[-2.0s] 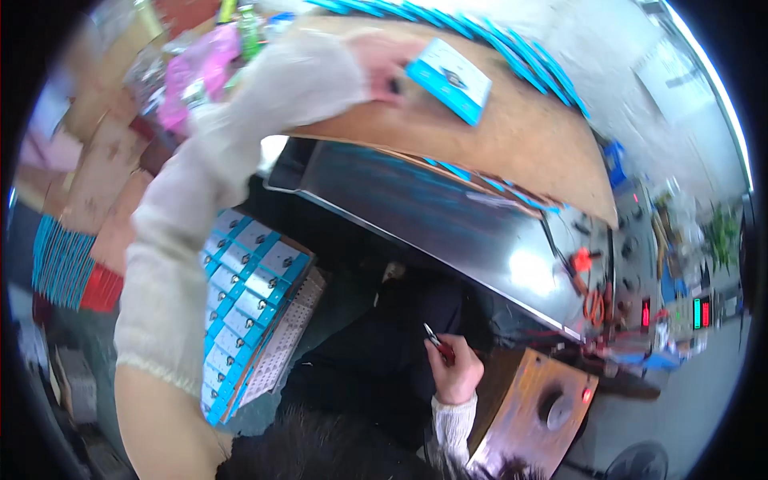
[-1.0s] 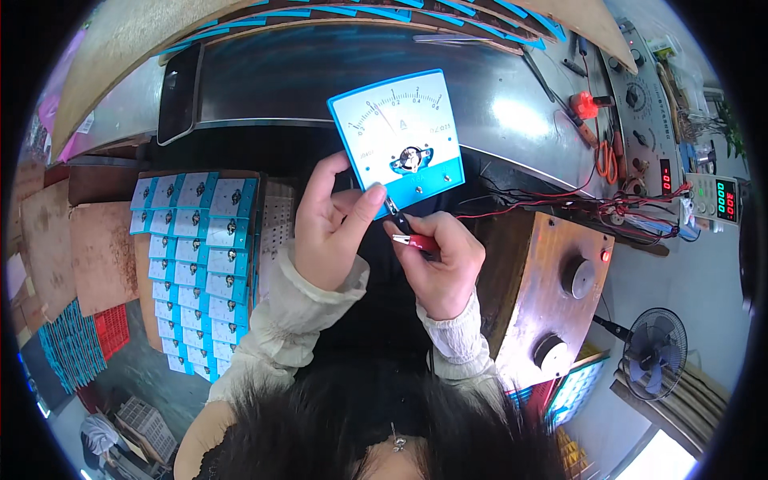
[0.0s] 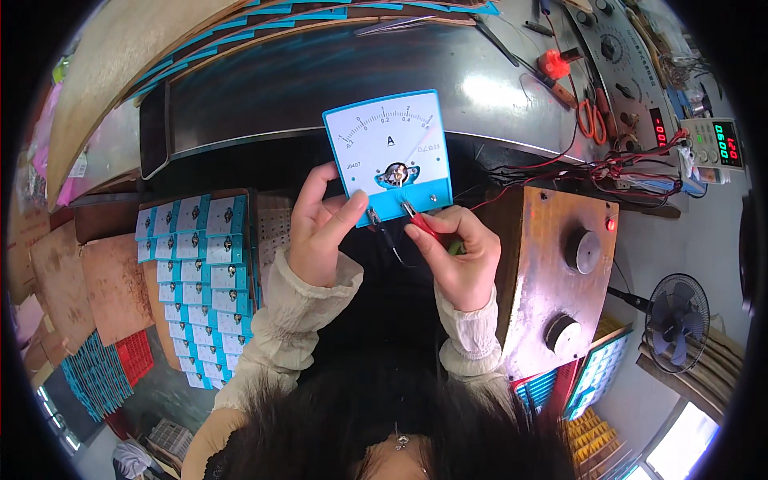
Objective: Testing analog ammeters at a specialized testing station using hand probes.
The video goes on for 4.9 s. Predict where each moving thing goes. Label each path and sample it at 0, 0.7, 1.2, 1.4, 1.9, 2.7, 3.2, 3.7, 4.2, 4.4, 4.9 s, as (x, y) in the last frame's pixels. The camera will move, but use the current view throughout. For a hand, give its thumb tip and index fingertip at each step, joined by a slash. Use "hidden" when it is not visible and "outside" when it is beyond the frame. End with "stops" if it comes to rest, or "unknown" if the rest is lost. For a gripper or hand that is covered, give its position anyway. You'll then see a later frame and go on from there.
blue and white analog ammeter: (389, 156) (437, 172) (573, 346) (572, 342) (572, 343) (597, 272) (603, 248) (371, 177) (351, 173) (357, 171) (384, 168)
red alligator clip test lead: (419, 221) (523, 322) (550, 351) (549, 346) (551, 346) hidden hidden (383, 239) (383, 231) (389, 232) (411, 234)
black alligator clip test lead: (379, 229) hidden hidden hidden hidden hidden hidden (355, 235) (343, 243) (348, 243) (369, 239)
small black tool: hidden hidden (424, 214) (440, 218) (426, 209) (404, 196) (339, 210) hidden hidden hidden hidden
left hand: (362, 193)/(352, 162) (407, 227)/(402, 185) (411, 229)/(427, 195) (425, 238)/(442, 199) (415, 225)/(428, 185) (398, 212)/(404, 174) (335, 217)/(342, 195) (351, 211)/(341, 175) (333, 213)/(323, 173) (339, 207)/(327, 169) (361, 203)/(355, 169)
right hand: (410, 231)/(426, 227) (397, 235)/(501, 184) (556, 330)/(570, 362) (554, 327)/(569, 362) (557, 327)/(571, 358) (575, 263)/(598, 286) (578, 240)/(603, 261) (358, 248)/(433, 182) (378, 244)/(385, 231) (382, 243)/(389, 233) (405, 244)/(413, 230)

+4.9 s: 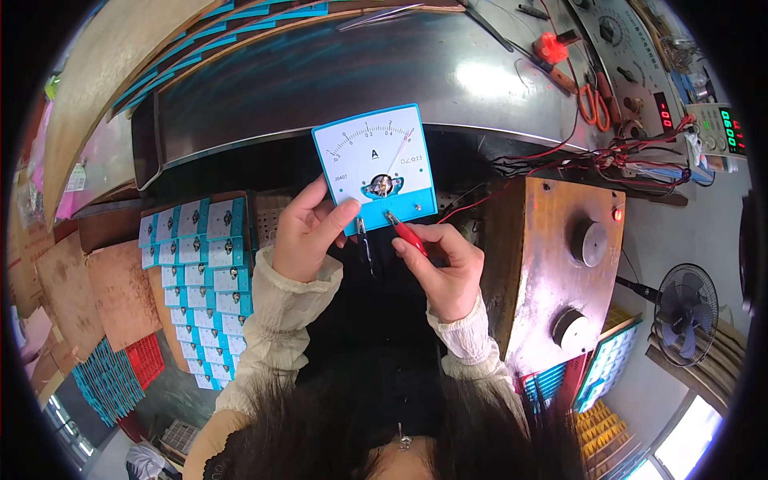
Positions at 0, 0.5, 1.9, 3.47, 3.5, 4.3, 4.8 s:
blue and white analog ammeter: (376, 167) (429, 180) (353, 169) (394, 173) (394, 173) (398, 176) (295, 142)
red alligator clip test lead: (407, 234) (432, 242) (397, 238) (424, 238) (425, 240) (426, 240) (389, 230)
black alligator clip test lead: (364, 241) hidden (356, 251) (383, 248) (383, 247) (383, 250) (325, 225)
left hand: (353, 205)/(347, 169) (392, 221)/(388, 183) (339, 217)/(330, 175) (374, 211)/(366, 172) (374, 210)/(367, 173) (374, 206)/(369, 169) (290, 199)/(275, 185)
right hand: (401, 245)/(409, 230) (388, 247)/(487, 188) (370, 245)/(414, 185) (421, 254)/(431, 236) (422, 253)/(432, 235) (422, 255)/(430, 238) (371, 235)/(382, 214)

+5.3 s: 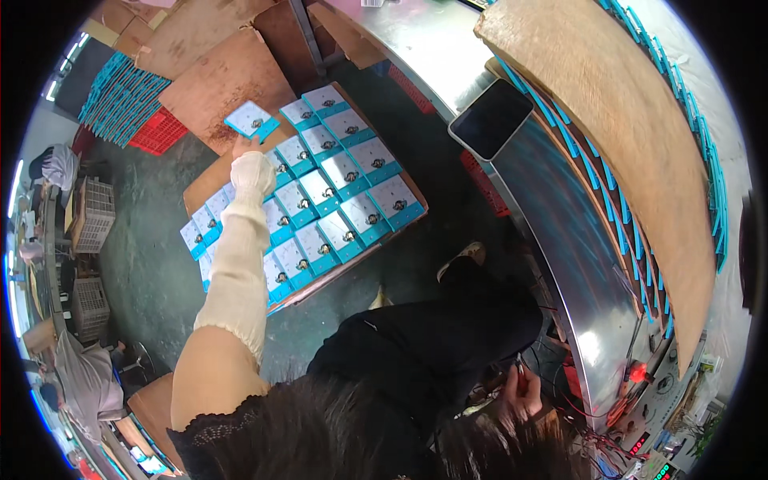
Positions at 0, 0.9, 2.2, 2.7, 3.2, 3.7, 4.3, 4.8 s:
blue and white analog ammeter: (251, 121) (308, 134) stops
blue and white analog ammeter: hidden hidden hidden (640, 93) (546, 246) (564, 327) (564, 337) (557, 335)
red alligator clip test lead: (522, 378) (514, 376) (505, 395) (515, 380) (518, 389) (512, 383) (535, 391) (533, 380)
black alligator clip test lead: (516, 356) (514, 364) (508, 385) (516, 368) (521, 371) (514, 359) (524, 372) (516, 365)
small black tool: hidden hidden (694, 192) (590, 73) hidden hidden hidden hidden
left hand: (257, 141)/(250, 135) (248, 10)/(232, 1) (666, 168)/(684, 214) (632, 76)/(592, 70) (504, 288)/(508, 229) (543, 339)/(550, 299) (551, 348)/(551, 315) (537, 341)/(543, 320)
right hand: (514, 370)/(520, 367) (509, 371)/(516, 371) (502, 392)/(509, 393) (512, 374)/(521, 375) (511, 379)/(519, 384) (505, 365)/(516, 372) (528, 389)/(538, 397) (524, 376)/(561, 382)

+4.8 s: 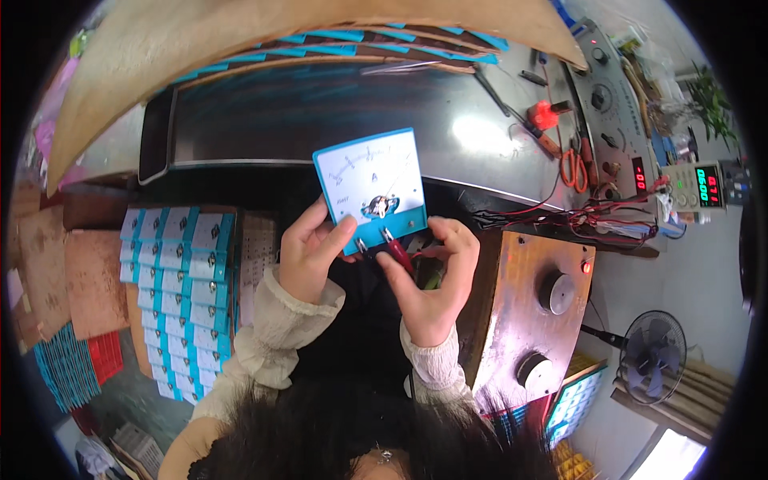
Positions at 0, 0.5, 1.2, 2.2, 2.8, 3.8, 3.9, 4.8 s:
blue and white analog ammeter: (372, 190) (536, 315) (536, 365) (536, 368) (482, 252) (389, 213) (392, 213) (344, 179)
red alligator clip test lead: (397, 252) hidden hidden hidden (482, 295) (411, 276) (415, 275) (422, 271)
black alligator clip test lead: (366, 256) hidden hidden hidden hidden (381, 271) (385, 270) (352, 251)
left hand: (351, 220)/(353, 192) (398, 282)/(414, 248) (413, 260)/(424, 237) (407, 251)/(418, 228) (408, 273)/(420, 242) (370, 240)/(368, 202) (376, 241)/(373, 201) (317, 220)/(310, 184)
right hand: (389, 255)/(433, 223) (527, 318)/(558, 332) (537, 357)/(552, 391) (535, 358)/(552, 392) (461, 275)/(536, 271) (406, 283)/(417, 269) (409, 283)/(420, 269) (410, 282)/(423, 271)

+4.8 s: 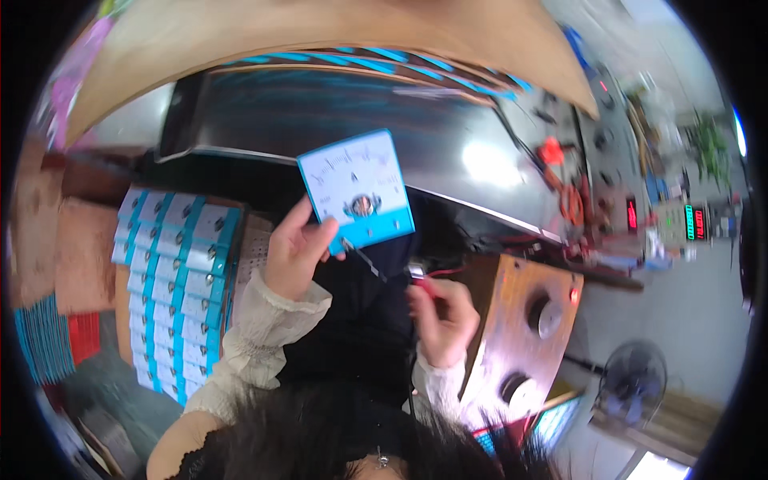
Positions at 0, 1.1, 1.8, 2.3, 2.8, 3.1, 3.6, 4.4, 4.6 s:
blue and white analog ammeter: (356, 191) (124, 268) stops
blue and white analog ammeter: hidden hidden outside outside (383, 178) (381, 182) (383, 193) (426, 245) (522, 341)
red alligator clip test lead: (424, 284) hidden (445, 289) (420, 296) (431, 288) (389, 272) (416, 270) hidden hidden
black alligator clip test lead: (361, 258) hidden (436, 280) (411, 281) (416, 265) (371, 249) (367, 257) hidden hidden
left hand: (333, 224)/(328, 190) (139, 287)/(136, 295) (39, 200)/(34, 200) outside (366, 202)/(361, 173) (359, 212)/(350, 171) (358, 212)/(350, 181) (428, 284)/(433, 244) (417, 288)/(431, 246)
right hand: (412, 293)/(424, 285) (438, 284)/(443, 276) (436, 290)/(444, 284) (414, 294)/(424, 286) (405, 279)/(421, 268) (366, 269)/(379, 258) (405, 274)/(420, 270) (413, 289)/(501, 269) (504, 344)/(536, 361)

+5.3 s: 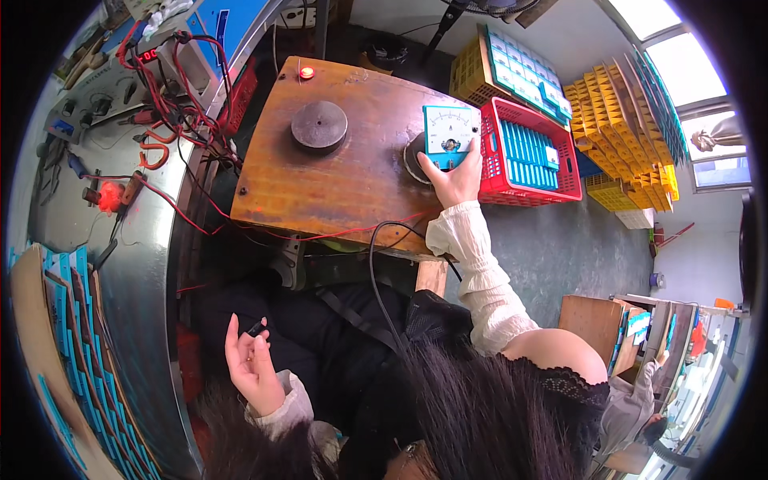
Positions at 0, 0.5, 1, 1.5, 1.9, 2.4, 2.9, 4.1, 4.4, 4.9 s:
blue and white analog ammeter: (451, 137) (450, 137) (454, 136) (345, 97) (350, 75) (222, 356) (225, 358) (345, 145) (456, 117) (238, 320)
small black tool: (257, 329) (251, 334) (243, 342) (237, 373) (251, 402) hidden hidden (239, 357) (226, 360) hidden
left hand: (258, 340)/(233, 315) (254, 344)/(226, 321) (248, 351)/(220, 330) (244, 381)/(216, 364) (255, 406)/(236, 395) (235, 410)/(213, 403) (238, 414)/(213, 405) (260, 370)/(222, 351) (239, 371)/(212, 353) (252, 371)/(225, 364)
right hand: (423, 157)/(475, 138) (422, 159)/(476, 140) (424, 158)/(478, 138) (326, 132)/(370, 90) (324, 111)/(349, 80) (257, 397)/(211, 346) (263, 389)/(256, 380) (323, 211)/(364, 142) (428, 142)/(483, 111) (255, 374)/(201, 313)

